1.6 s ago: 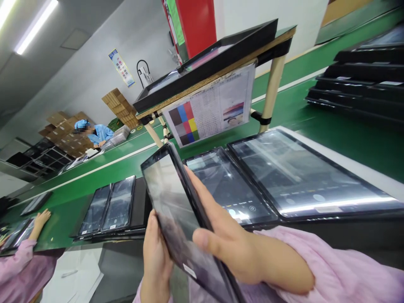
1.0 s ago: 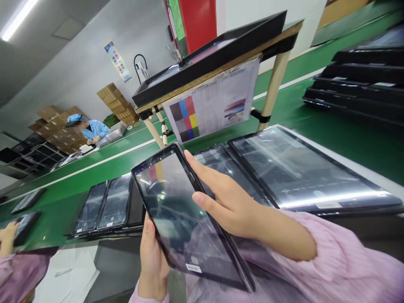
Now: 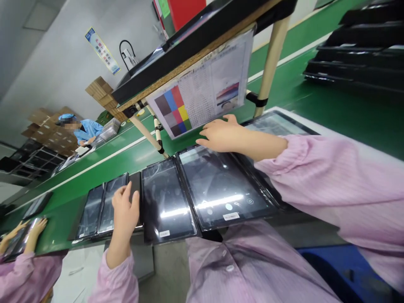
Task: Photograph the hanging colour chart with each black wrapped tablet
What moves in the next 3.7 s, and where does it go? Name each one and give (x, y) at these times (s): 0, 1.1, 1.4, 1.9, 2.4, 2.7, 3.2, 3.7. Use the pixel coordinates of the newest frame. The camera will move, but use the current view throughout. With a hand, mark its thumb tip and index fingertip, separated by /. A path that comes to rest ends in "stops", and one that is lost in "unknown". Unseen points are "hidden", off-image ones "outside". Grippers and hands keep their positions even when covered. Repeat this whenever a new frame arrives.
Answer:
black wrapped tablet: (221, 183) (221, 183) (221, 183) (212, 173) (210, 157) (198, 159) (200, 157) (201, 156)
left hand: (140, 190)/(138, 182) (174, 165)/(175, 164) (174, 163)/(174, 163) (176, 179)/(172, 167) (169, 201)/(166, 178) (168, 206)/(159, 183) (223, 208)/(165, 190) (228, 208)/(169, 192)
right hand: (197, 140)/(203, 139) (202, 126)/(212, 130) (201, 126)/(212, 133) (206, 112)/(209, 123) (299, 44)/(248, 59) (303, 152)/(256, 121) (281, 142)/(237, 154) (287, 141)/(237, 149)

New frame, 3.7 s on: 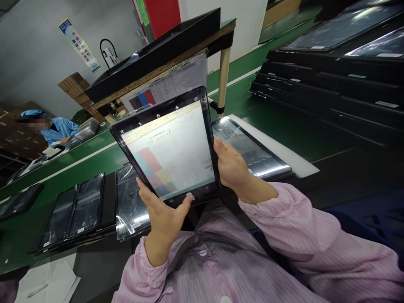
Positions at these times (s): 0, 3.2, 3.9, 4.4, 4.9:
black wrapped tablet: (169, 151) (177, 161) (178, 170) (185, 171) (187, 162)
black wrapped tablet: (252, 151) (252, 151) (252, 151) (254, 142) (255, 131)
left hand: (187, 193)/(136, 180) (142, 185)/(136, 171) (153, 177)/(150, 167) (158, 174)/(154, 166) (195, 189)/(189, 169)
right hand: (213, 135)/(191, 144) (207, 135)/(195, 104) (232, 120)/(235, 123) unknown

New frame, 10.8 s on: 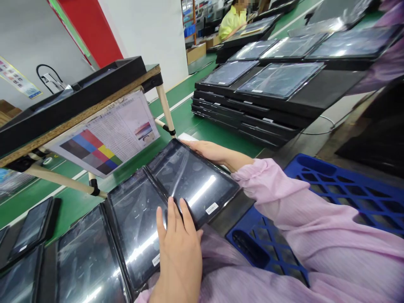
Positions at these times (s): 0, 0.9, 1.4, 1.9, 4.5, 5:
black tray with two spaced tablets: (25, 231) (25, 231) (25, 231) (25, 231) (25, 231) (63, 198)
left hand: (196, 224)/(183, 201) (171, 240)/(164, 215) (128, 226)/(133, 211) (55, 295)/(72, 269) outside/(58, 290) (25, 225)/(27, 225)
right hand: (187, 142)/(177, 141) (179, 172)/(176, 176) (191, 175)/(175, 170) (182, 203)/(166, 192) unknown

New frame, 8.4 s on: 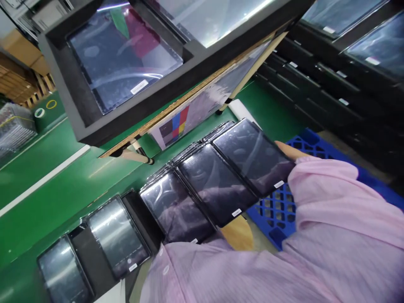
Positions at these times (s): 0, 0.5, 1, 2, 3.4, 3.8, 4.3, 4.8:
white foam strip: (243, 114) (265, 120) (308, 133) (127, 217) (114, 231) (108, 225) (124, 202) (114, 189)

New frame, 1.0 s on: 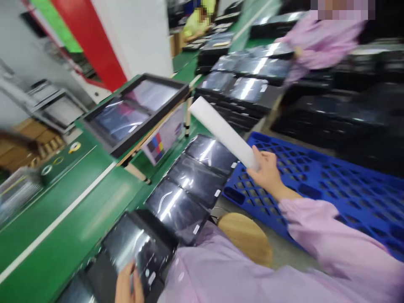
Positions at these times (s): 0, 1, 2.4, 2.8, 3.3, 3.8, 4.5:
white foam strip: (225, 133) (137, 236) (126, 252) (121, 246) (133, 218) (123, 208) (129, 205)
black tray with two spaced tablets: (110, 269) (110, 269) (110, 269) (110, 269) (110, 269) (110, 269) (110, 279)
left hand: (137, 268)/(140, 257) outside outside/(147, 287) (158, 278)/(153, 264) outside outside outside
right hand: (247, 168)/(251, 150) (144, 233)/(142, 225) (148, 224)/(139, 228) (149, 226)/(138, 225) (153, 221)/(146, 212) (152, 224)/(144, 203) (156, 242)/(153, 231)

